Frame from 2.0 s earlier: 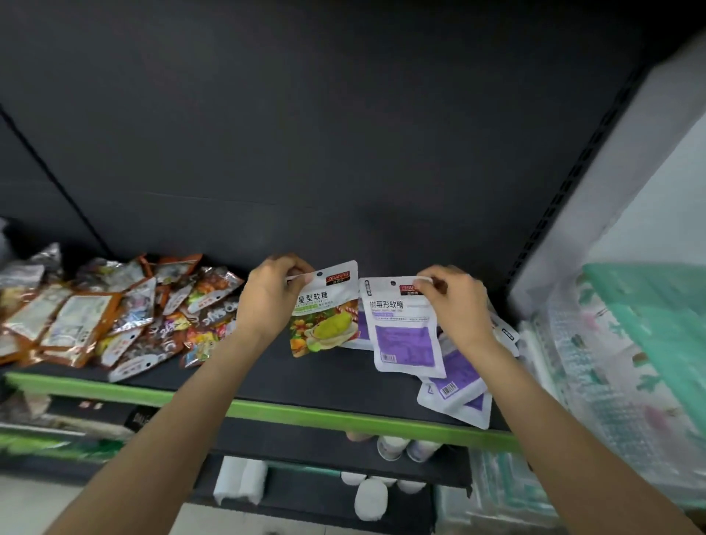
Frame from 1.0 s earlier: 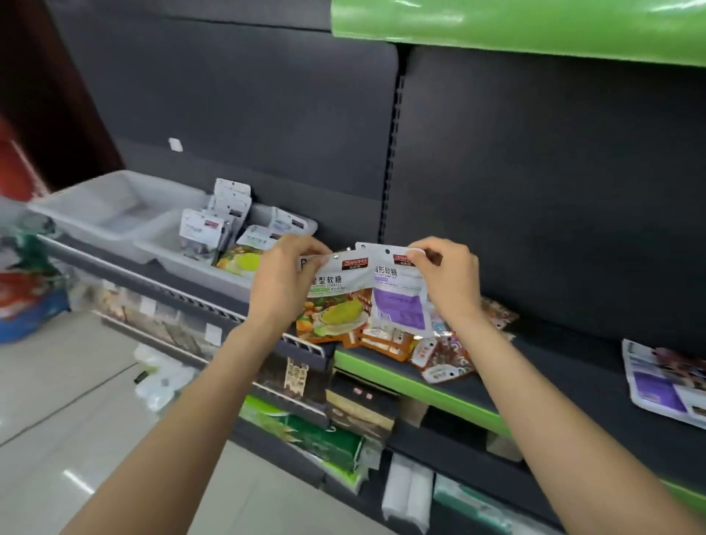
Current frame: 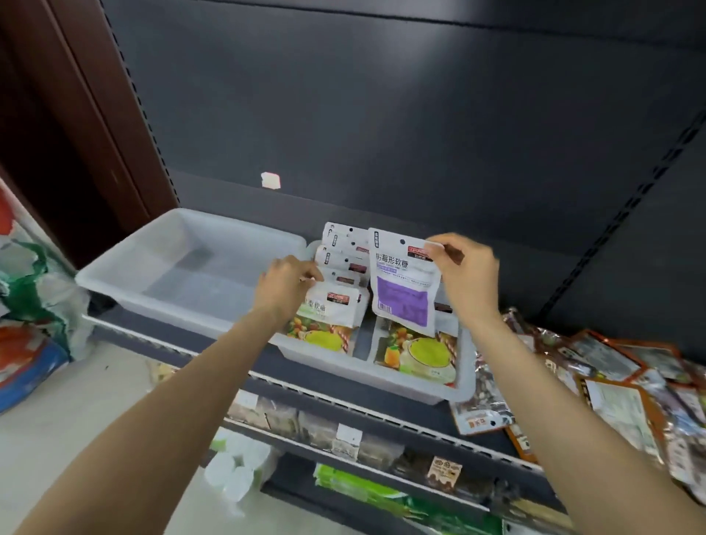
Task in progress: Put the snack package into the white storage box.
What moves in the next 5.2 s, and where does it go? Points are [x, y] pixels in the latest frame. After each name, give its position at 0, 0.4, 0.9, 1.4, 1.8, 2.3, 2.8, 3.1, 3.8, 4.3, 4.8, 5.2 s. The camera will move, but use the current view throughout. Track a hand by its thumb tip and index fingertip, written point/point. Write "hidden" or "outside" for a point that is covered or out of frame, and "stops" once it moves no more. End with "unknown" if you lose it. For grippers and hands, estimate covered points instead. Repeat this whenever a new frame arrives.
white and green candy pouch: [325, 318] [301, 317] [293, 311] stops
white and purple candy pouch: [404, 282] [344, 307] [317, 324] [341, 332] stops
left hand: [308, 279]/[318, 279] [302, 280]/[314, 274] [297, 280]/[309, 279] [338, 303]/[349, 284] [560, 374]/[559, 365] outside outside outside outside outside outside outside
right hand: [428, 243]/[422, 246] [376, 268]/[370, 270] [336, 307]/[330, 299] [383, 317]/[386, 299] [610, 414]/[604, 390] outside outside outside outside outside outside outside

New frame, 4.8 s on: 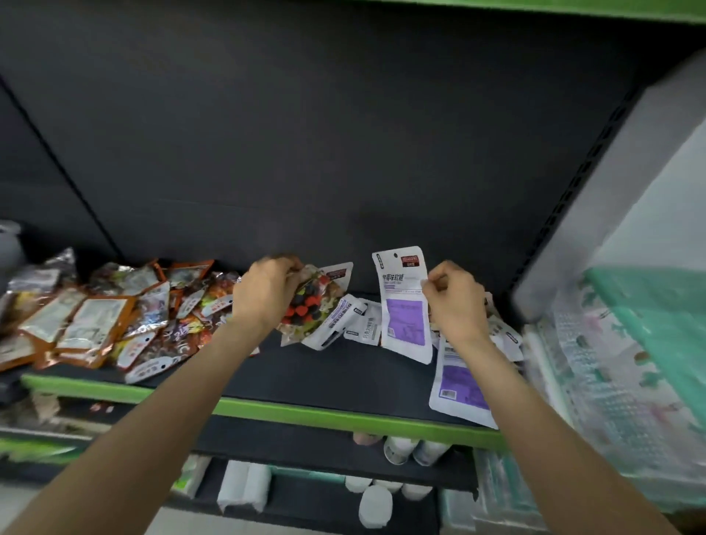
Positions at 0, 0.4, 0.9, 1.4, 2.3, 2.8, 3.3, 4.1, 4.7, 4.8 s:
berry-print and purple candy pouches: [320, 308] [125, 303] outside outside outside outside outside outside hidden hidden
white and purple candy pouch: [404, 304] [176, 289] outside outside outside outside outside outside hidden hidden
left hand: [302, 265]/[300, 264] [46, 266]/[47, 271] outside outside outside outside outside outside [26, 362]/[60, 355] [91, 379]/[120, 373]
right hand: [427, 278]/[426, 281] [195, 260]/[196, 268] outside outside outside outside outside outside [57, 399]/[90, 377] [117, 419]/[148, 392]

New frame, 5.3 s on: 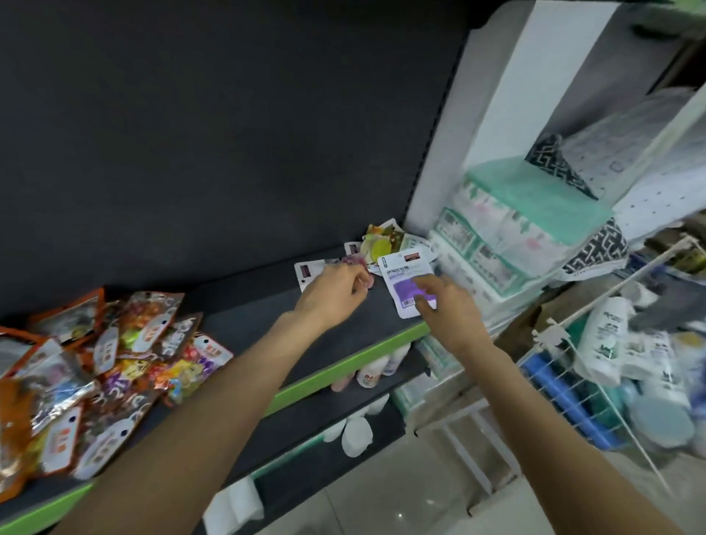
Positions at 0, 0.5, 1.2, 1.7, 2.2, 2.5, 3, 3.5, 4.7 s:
brown and pink chocolate candy pouch: [320, 271] [346, 273] [345, 269] [351, 247] [329, 273] [250, 311] outside hidden hidden
purple and green candy pouches: [408, 282] [413, 284] [406, 287] [408, 290] [395, 268] [344, 279] outside hidden hidden
left hand: [361, 283]/[369, 280] [337, 276]/[318, 255] [326, 266]/[313, 256] [336, 237]/[336, 228] [312, 245]/[312, 240] [226, 288]/[228, 280] outside unknown
right hand: [420, 296]/[413, 278] [409, 287]/[405, 246] [393, 271]/[395, 240] [400, 262]/[400, 248] [381, 238]/[380, 239] [327, 244]/[327, 246] outside unknown

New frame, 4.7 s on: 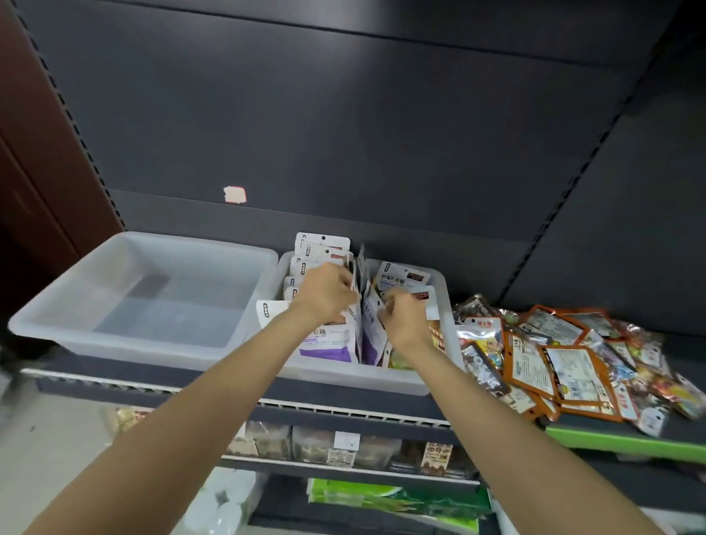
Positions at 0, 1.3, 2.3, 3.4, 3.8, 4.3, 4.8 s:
left hand: [351, 294]/[355, 289] outside outside outside outside outside outside
right hand: [387, 310]/[381, 305] outside outside outside outside outside outside

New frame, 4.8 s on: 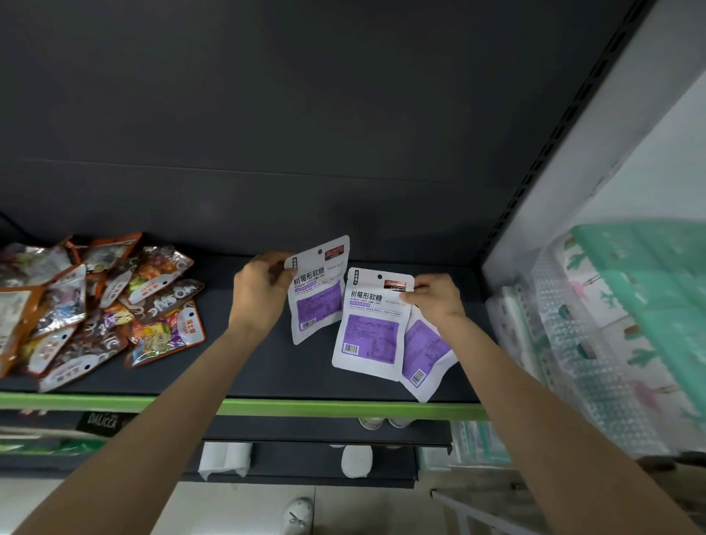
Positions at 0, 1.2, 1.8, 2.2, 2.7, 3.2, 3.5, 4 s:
white and purple candy pouch: [319, 289] outside outside outside outside outside outside hidden
pair of white and purple candy pouches: [375, 324] outside outside outside outside outside outside hidden
left hand: [288, 267]/[294, 257] outside outside outside outside outside outside outside
right hand: [401, 296]/[402, 292] outside outside outside outside outside outside outside

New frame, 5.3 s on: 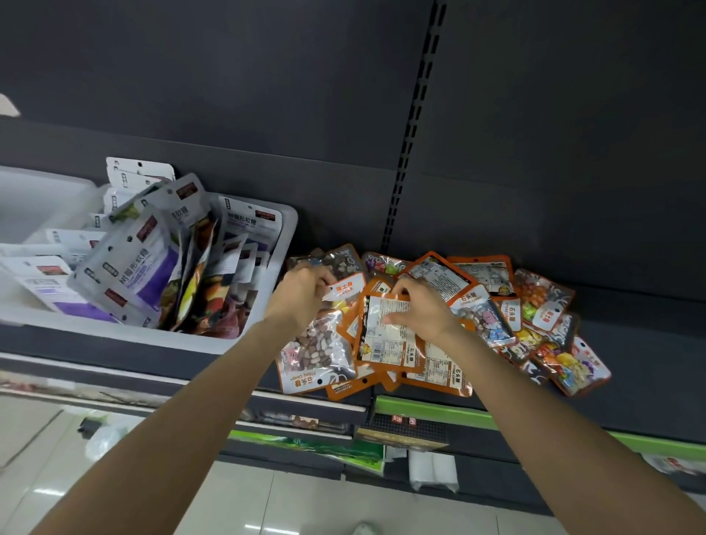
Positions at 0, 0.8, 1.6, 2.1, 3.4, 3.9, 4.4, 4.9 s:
colorful fruit candy packet: [341, 293] [233, 252] outside outside [41, 223] [20, 221] [3, 213] [3, 213]
orange-bordered snack packets: [387, 332] [333, 263] outside outside [63, 193] [39, 189] [24, 189] [24, 189]
left hand: [319, 281]/[332, 282] [171, 230]/[192, 218] outside outside outside outside outside [159, 336]/[186, 325]
right hand: [380, 318]/[389, 295] [319, 233]/[320, 230] outside outside outside outside outside [224, 393]/[244, 367]

